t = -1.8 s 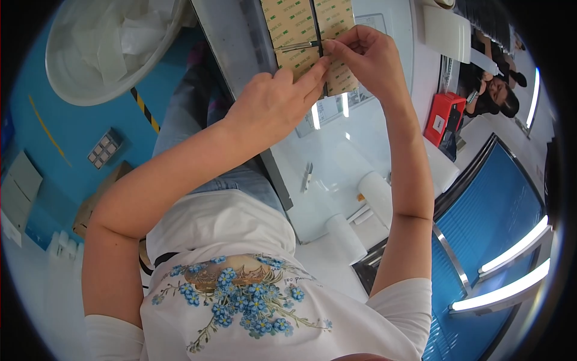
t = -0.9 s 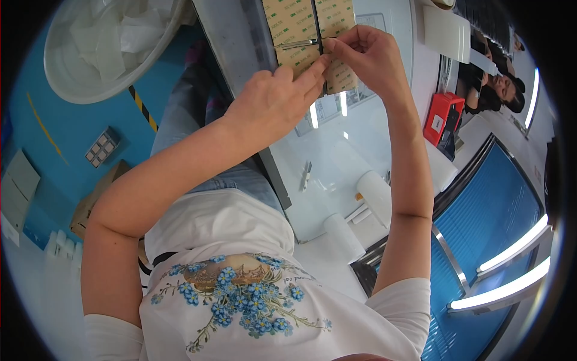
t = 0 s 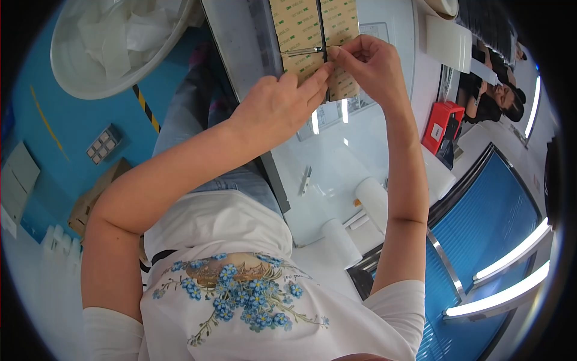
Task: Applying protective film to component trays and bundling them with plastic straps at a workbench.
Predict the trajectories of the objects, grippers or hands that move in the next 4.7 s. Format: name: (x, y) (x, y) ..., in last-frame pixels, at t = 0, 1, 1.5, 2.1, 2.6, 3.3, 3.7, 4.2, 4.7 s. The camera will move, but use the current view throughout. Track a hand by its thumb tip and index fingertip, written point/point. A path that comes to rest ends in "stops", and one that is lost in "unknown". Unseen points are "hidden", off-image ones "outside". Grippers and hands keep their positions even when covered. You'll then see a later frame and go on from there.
left hand: (295, 99)/(315, 84) (293, 100)/(319, 85) (294, 101)/(318, 86) (293, 101)/(318, 86) (294, 99)/(320, 84) (292, 101)/(318, 86) (288, 103)/(313, 87) (290, 100)/(319, 82) (297, 96)/(321, 74)
right hand: (334, 52)/(340, 55) (337, 59)/(340, 51) (338, 53)/(340, 48) (338, 52)/(343, 48) (338, 60)/(345, 54) (347, 74)/(349, 66) (348, 74)/(354, 69) (350, 76)/(352, 64) (362, 46)/(369, 30)

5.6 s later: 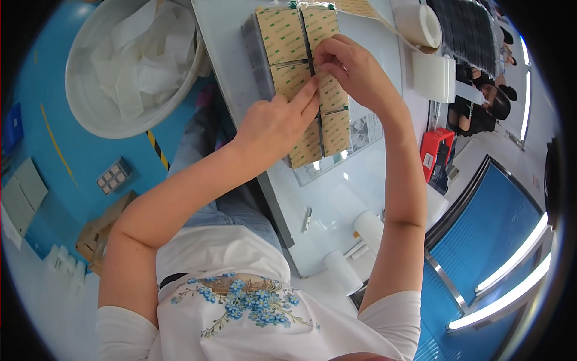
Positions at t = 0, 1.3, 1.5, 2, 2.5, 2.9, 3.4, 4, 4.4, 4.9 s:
left hand: (289, 118)/(312, 91) (292, 119)/(312, 95) (292, 118)/(312, 95) (291, 117)/(312, 96) (296, 92)/(308, 72) (293, 91)/(310, 67) (290, 93)/(313, 65) (296, 97)/(314, 77) (295, 95)/(316, 75) (298, 95)/(319, 79)
right hand: (326, 64)/(326, 59) (324, 66)/(329, 61) (327, 71)/(331, 66) (325, 63)/(325, 59) (323, 61)/(322, 56) (324, 61)/(322, 57) (324, 62)/(321, 56) (324, 62)/(324, 57) (323, 68)/(325, 59) (334, 82)/(339, 75)

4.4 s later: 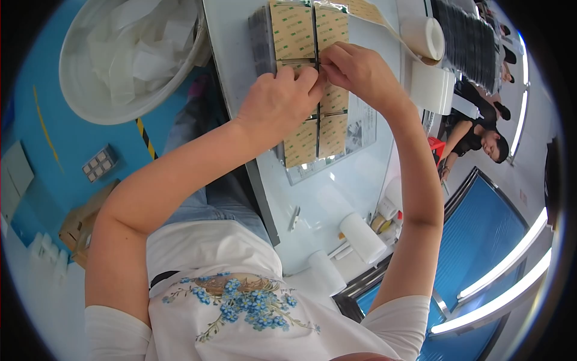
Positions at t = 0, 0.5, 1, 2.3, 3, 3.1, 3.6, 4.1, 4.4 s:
left hand: (296, 93)/(319, 75) (299, 93)/(322, 79) (288, 111)/(303, 93) (260, 98)/(280, 72) (254, 90)/(272, 69) (252, 90)/(271, 68) (251, 118)/(284, 94) (250, 120)/(283, 94) (255, 121)/(280, 95)
right hand: (327, 68)/(331, 60) (336, 83)/(343, 77) (306, 63)/(308, 51) (293, 57)/(291, 53) (295, 56)/(293, 56) (295, 58)/(294, 58) (292, 64)/(292, 56) (289, 65)/(295, 60) (292, 72)/(292, 63)

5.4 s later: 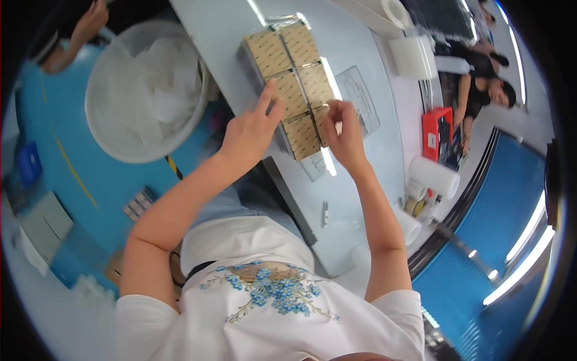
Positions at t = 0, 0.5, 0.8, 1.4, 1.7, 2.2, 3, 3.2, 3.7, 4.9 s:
clear tray of six black-framed tan panels: (298, 89) (298, 89) (298, 89) (295, 88) (297, 90) (312, 93) (320, 101) (294, 87) (298, 88) (288, 83)
left hand: (259, 125)/(274, 105) (273, 114)/(282, 102) (298, 144)/(319, 129) (297, 150)/(321, 113) (298, 148)/(323, 116) (312, 133)/(317, 91) (249, 12)/(279, 44) (282, 31)/(269, 33) (285, 28)/(268, 25) (277, 19)/(265, 23)
right hand: (324, 118)/(330, 107) (321, 162)/(337, 155) (312, 143)/(338, 137) (322, 128)/(330, 128) (334, 128)/(333, 128) (322, 133)/(324, 124) (349, 142)/(344, 136) (318, 135)/(310, 141) (319, 135)/(311, 144) (312, 115)/(307, 119)

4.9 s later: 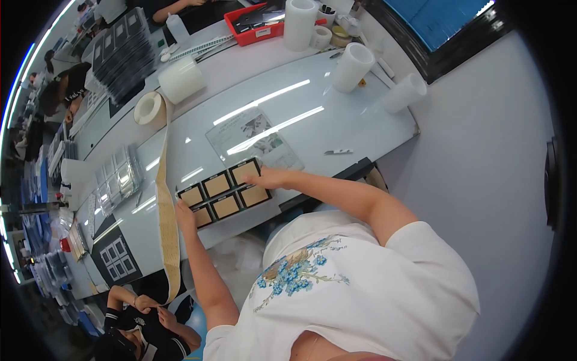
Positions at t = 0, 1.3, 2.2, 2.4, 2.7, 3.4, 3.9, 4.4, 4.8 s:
roll of clear plastic film: (352, 68) (334, 93) (264, 80) (254, 66) stops
small silver utility knife: (338, 152) (338, 152) (338, 152) (338, 152) (338, 152) (349, 124) stops
left hand: (178, 201)/(182, 204) (321, 109)/(323, 70) (308, 148)/(306, 144) (321, 159)/(320, 156) (332, 187)/(327, 182) (331, 187)/(329, 185) (340, 202)/(336, 196) (174, 212)/(174, 219) (196, 203)/(198, 206)
right hand: (241, 180)/(251, 170) (350, 110)/(341, 107) (273, 64)/(271, 69) (258, 51)/(262, 57) (257, 49)/(265, 55) (355, 131)/(358, 127) (337, 169)/(326, 160) (273, 182)/(276, 172) (254, 182)/(270, 177)

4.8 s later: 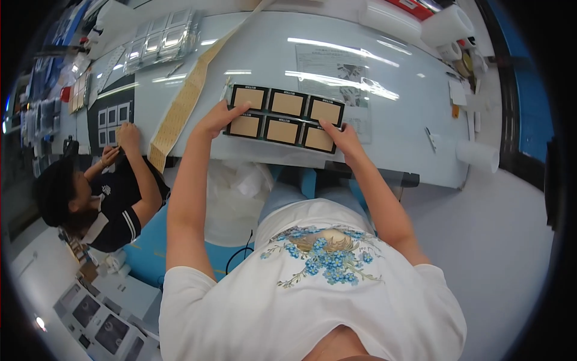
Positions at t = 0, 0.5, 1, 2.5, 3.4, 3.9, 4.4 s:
stack of clear component trays: (284, 118) (286, 117) (282, 124) (384, 122) (379, 125) (392, 128) (392, 128)
clear tray of six black-framed tan panels: (284, 116) (286, 116) (279, 144) (389, 120) (383, 123) (397, 126) (397, 126)
left hand: (250, 104)/(244, 107) (252, 106)/(251, 104) (246, 151)/(228, 117) (362, 111)/(355, 110) (360, 119)/(337, 111) (378, 165)/(383, 134) (382, 154)/(382, 152)
right hand: (322, 122)/(333, 127) (322, 121)/(325, 121) (324, 146)/(338, 105) (424, 134)/(412, 127) (420, 154)/(417, 160) (399, 175)/(395, 180) (412, 162)/(428, 154)

